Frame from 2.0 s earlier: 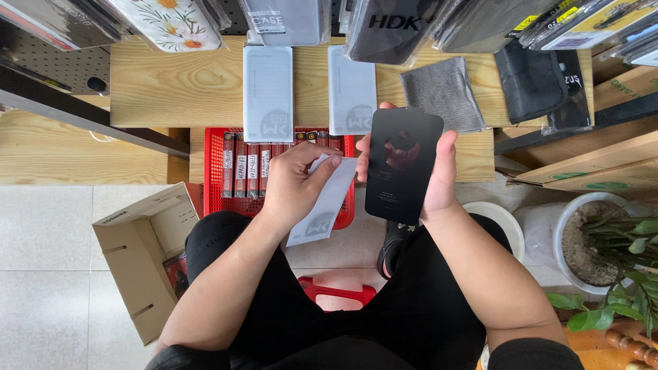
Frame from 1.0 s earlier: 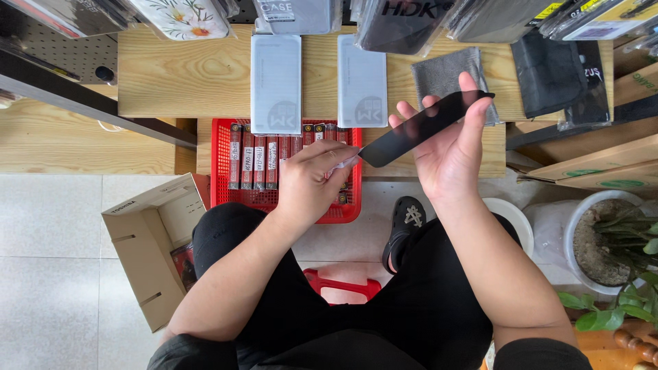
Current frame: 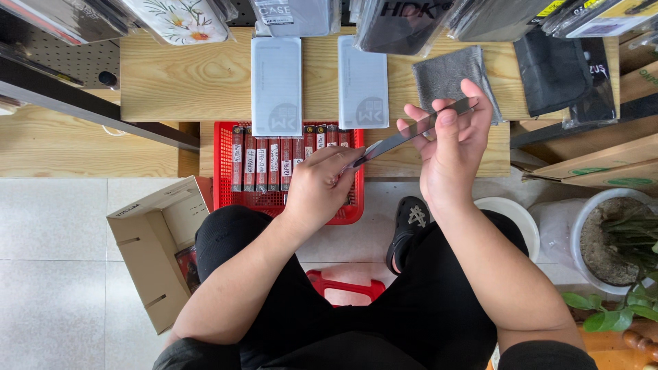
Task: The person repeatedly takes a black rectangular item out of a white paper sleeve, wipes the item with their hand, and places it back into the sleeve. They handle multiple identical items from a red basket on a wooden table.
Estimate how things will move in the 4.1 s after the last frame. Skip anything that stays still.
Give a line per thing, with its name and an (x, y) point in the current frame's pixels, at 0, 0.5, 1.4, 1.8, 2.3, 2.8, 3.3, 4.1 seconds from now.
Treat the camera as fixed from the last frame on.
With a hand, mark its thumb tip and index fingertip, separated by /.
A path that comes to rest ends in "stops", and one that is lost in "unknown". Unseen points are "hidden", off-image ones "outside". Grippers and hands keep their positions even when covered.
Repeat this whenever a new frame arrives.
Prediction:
white paper sleeve: hidden hidden (341, 190) (345, 190) (354, 189) (315, 166) (350, 145) (345, 176)
left hand: (353, 162)/(363, 150) (357, 164)/(369, 153) (336, 143)/(328, 122) (338, 141)/(332, 122) (363, 167)/(361, 160) (275, 104)/(297, 116) (321, 133)/(333, 142) (323, 131)/(326, 125)
right hand: (451, 108)/(469, 86) (430, 115)/(460, 90) (353, 174)/(351, 141) (356, 168)/(356, 142) (367, 158)/(365, 142) (321, 214)/(332, 231) (343, 160)/(344, 187) (367, 140)/(360, 146)

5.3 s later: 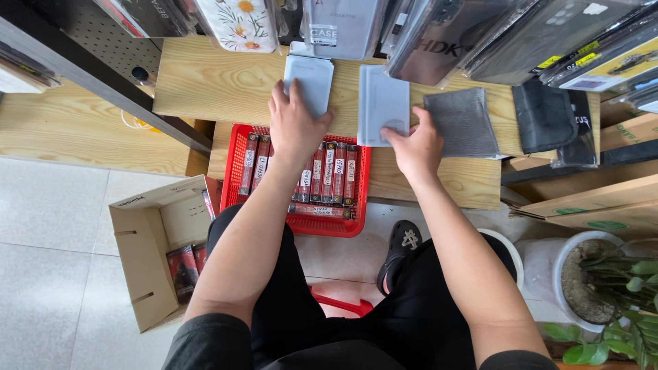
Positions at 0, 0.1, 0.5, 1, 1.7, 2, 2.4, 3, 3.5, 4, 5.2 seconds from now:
white paper sleeve: (388, 106) (389, 107) (360, 157) (363, 166) (372, 171) (363, 170) (372, 168) (431, 220) (447, 223) (440, 224) (401, 252)
black glass screen protector: hidden hidden hidden hidden (365, 122) (355, 116) (360, 110) (422, 178) (446, 173) (433, 179) (388, 217)
left hand: (332, 115)/(295, 81) (329, 116)/(294, 81) (335, 106)/(340, 101) (326, 137)/(392, 139) (346, 157)/(399, 171) (334, 147)/(392, 157) (351, 156)/(394, 164) (414, 228)/(434, 218) (408, 236)/(442, 228) (406, 226)/(434, 217) (368, 176)/(422, 201)
right hand: (384, 132)/(413, 111) (388, 131)/(410, 117) (368, 186)/(367, 185) (342, 217)/(347, 234) (353, 214)/(355, 213) (347, 225)/(345, 233) (350, 222)/(348, 230) (452, 175)/(404, 144) (484, 154)/(439, 139) (467, 164)/(422, 153) (432, 152)/(391, 153)

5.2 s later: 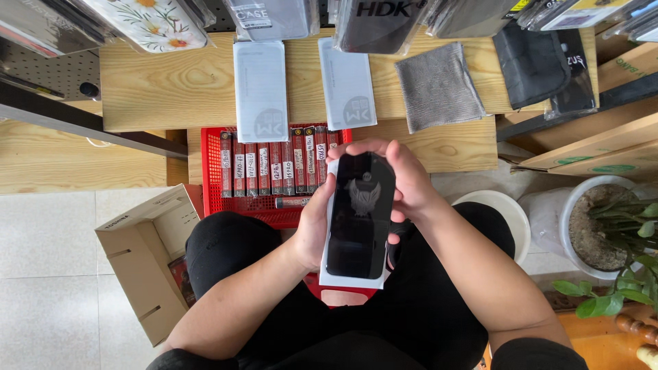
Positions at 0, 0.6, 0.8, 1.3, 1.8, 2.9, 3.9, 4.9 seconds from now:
white paper sleeve: (350, 282) (332, 263) (315, 254) (276, 229) (308, 157) (311, 153) (301, 255) (321, 164)
black glass screen protector: (361, 215) (338, 197) (319, 187) (295, 173) (337, 204) (335, 206) (318, 187) (338, 210)
left hand: (331, 174)/(394, 192) (301, 153)/(353, 155) (279, 145)/(334, 144) (251, 128)/(315, 126) (311, 165)/(358, 169) (316, 160)/(364, 169) (280, 140)/(344, 147) (327, 169)/(368, 171)
right hand: (399, 135)/(356, 142) (357, 204)/(334, 147) (333, 237)/(303, 187) (318, 287)/(286, 244) (362, 212)/(334, 162) (350, 216)/(323, 162) (315, 269)/(285, 228) (358, 204)/(345, 141)

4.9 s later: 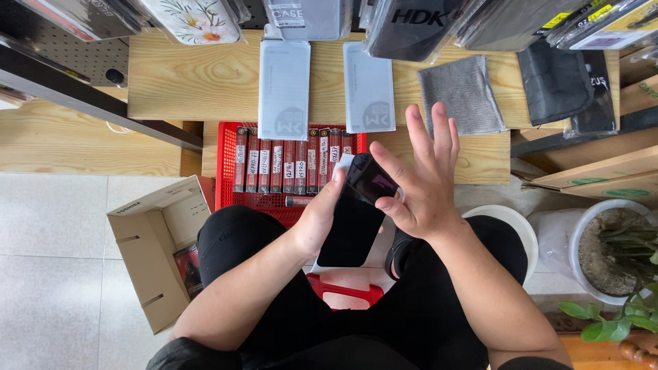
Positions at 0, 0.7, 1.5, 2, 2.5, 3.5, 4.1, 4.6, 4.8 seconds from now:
white paper sleeve: (342, 165) (339, 267) (331, 234) (314, 218) (306, 210) (314, 214) (307, 202) (324, 178) (332, 182)
black glass screen protector: (356, 212) (352, 202) (315, 167) (288, 155) (303, 161) (287, 156) (310, 161) (345, 197) (356, 212)
left hand: (350, 170)/(387, 176) (318, 158)/(376, 163) (282, 128)/(330, 128) (251, 127)/(302, 110) (254, 130)/(316, 118) (224, 130)/(300, 117) (270, 131)/(317, 129) (344, 168)/(323, 117) (350, 183)/(338, 115)
right hand: (377, 207)/(369, 144) (385, 197)/(387, 129) (362, 249)/(339, 178) (359, 263)/(331, 195) (341, 279)/(314, 225) (358, 250)/(340, 191) (351, 274)/(326, 221) (366, 260)/(333, 210) (379, 248)/(345, 197)

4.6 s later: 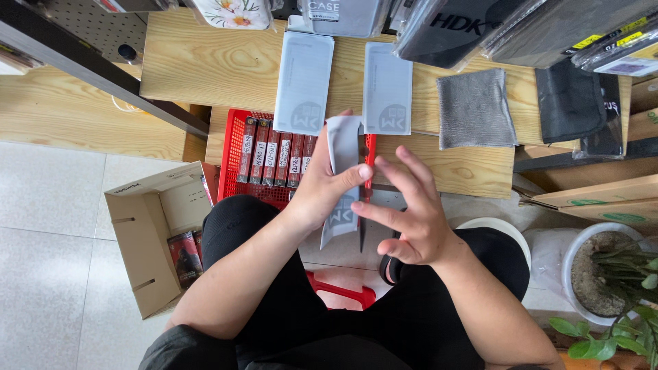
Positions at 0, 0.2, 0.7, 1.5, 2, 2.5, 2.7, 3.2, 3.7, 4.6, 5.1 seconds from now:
white paper sleeve: (343, 175) (353, 180) (377, 181) (384, 187) (346, 180) (358, 156) (359, 157) (356, 154) (356, 188) (366, 203) (371, 192)
black glass screen protector: (363, 195) (374, 211) (393, 192) (411, 192) (446, 187) (444, 186) (442, 184) (438, 182) (437, 191) (466, 180) (472, 161)
left hand: (368, 166)/(346, 114) (375, 182)/(363, 113) (413, 230)/(395, 131) (414, 220)/(397, 135) (359, 156)/(350, 115) (377, 163)/(360, 116) (375, 161)/(360, 115) (365, 154)/(358, 118) (355, 154)/(370, 153) (374, 168)/(375, 170) (379, 172)/(384, 170)
right hand: (383, 261)/(352, 208) (399, 250)/(366, 196) (433, 203)/(413, 154) (450, 167)/(428, 123) (512, 159)/(446, 122) (505, 160)/(443, 122) (503, 154)/(440, 121) (494, 144)/(434, 118) (492, 170)/(430, 130) (544, 157)/(498, 109) (553, 149)/(515, 114)

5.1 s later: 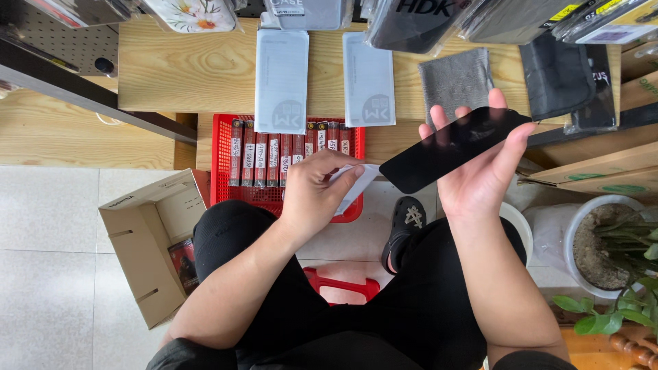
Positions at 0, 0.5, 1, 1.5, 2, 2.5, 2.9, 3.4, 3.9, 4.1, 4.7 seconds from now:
white paper sleeve: (353, 187) (351, 178) (364, 182) (350, 203) (355, 207) (362, 203) (338, 178) (347, 164) (384, 194) (383, 196) (364, 208)
black glass screen protector: (453, 147) (437, 146) (421, 150) (370, 152) hidden hidden hidden hidden hidden hidden hidden
left hand: (360, 166)/(365, 164) (361, 170)/(369, 166) (369, 181)/(374, 170) (362, 164)/(364, 176) (364, 162)/(370, 172) (378, 177)/(377, 171) (333, 139)/(333, 148) (326, 144)/(330, 159) (378, 187)/(355, 198) (378, 186)/(358, 200) (372, 172)/(358, 195)
right hand: (532, 129)/(494, 95) (511, 125)/(479, 106) (464, 133)/(471, 109) (377, 167)/(375, 126) (370, 181)/(372, 162) (378, 172)/(379, 160) (332, 213)/(326, 213) (332, 215)/(332, 228) (425, 144)/(408, 158) (429, 143)/(416, 158) (395, 155)/(392, 172)

